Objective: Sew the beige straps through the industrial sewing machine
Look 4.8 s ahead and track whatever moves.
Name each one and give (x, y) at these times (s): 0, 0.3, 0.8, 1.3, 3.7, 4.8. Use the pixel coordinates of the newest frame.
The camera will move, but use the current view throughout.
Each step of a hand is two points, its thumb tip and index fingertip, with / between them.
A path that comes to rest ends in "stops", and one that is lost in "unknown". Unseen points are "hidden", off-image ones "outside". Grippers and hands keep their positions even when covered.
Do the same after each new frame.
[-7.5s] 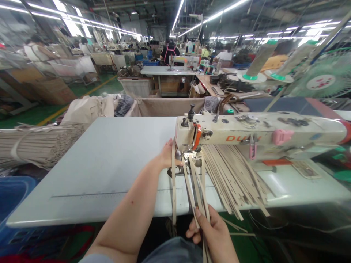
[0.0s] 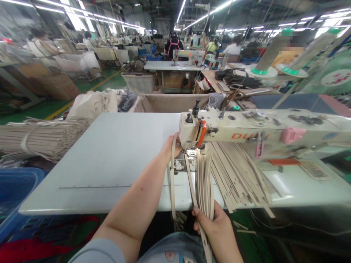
left hand: (184, 145)/(186, 136) (183, 143)/(187, 137) (181, 143)/(186, 141) (183, 161)/(184, 139) (184, 146)/(185, 142) unknown
right hand: (192, 203)/(197, 209) (192, 201)/(196, 206) (191, 199)/(196, 205) (196, 200)/(197, 206) (193, 212)/(198, 218) (189, 202)/(197, 206)

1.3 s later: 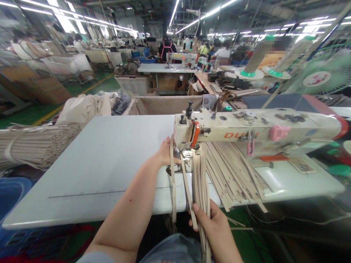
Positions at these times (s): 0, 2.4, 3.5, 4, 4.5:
bunch of beige straps: (201, 196) (203, 202) (202, 197) (203, 199) (206, 207)
left hand: (179, 162)/(180, 140) (180, 147)/(181, 143) unknown
right hand: (192, 201)/(194, 207) (190, 213)/(196, 219) (186, 203)/(194, 207) (188, 207)/(193, 205) (198, 217)/(197, 218)

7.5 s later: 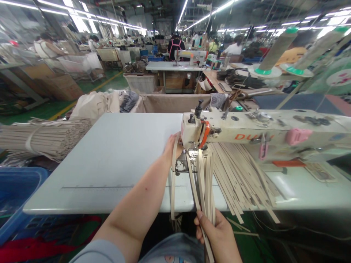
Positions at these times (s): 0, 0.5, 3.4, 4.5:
left hand: (183, 143)/(188, 141) (185, 162)/(187, 140) unknown
right hand: (196, 207)/(197, 218) (201, 207)/(199, 216) (195, 203)/(197, 210) (200, 202)/(198, 208)

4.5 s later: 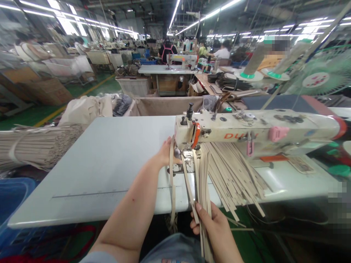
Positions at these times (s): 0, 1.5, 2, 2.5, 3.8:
bunch of beige straps: (203, 199) (206, 206) (205, 205) (203, 200) (203, 202)
left hand: (180, 162)/(181, 141) (180, 157)/(178, 139) (179, 147)/(181, 140) (179, 145)/(183, 137) (180, 163)/(182, 142)
right hand: (195, 200)/(194, 207) (198, 218)/(196, 220) (195, 215)/(197, 224) (191, 207)/(195, 217) (195, 205)/(194, 212)

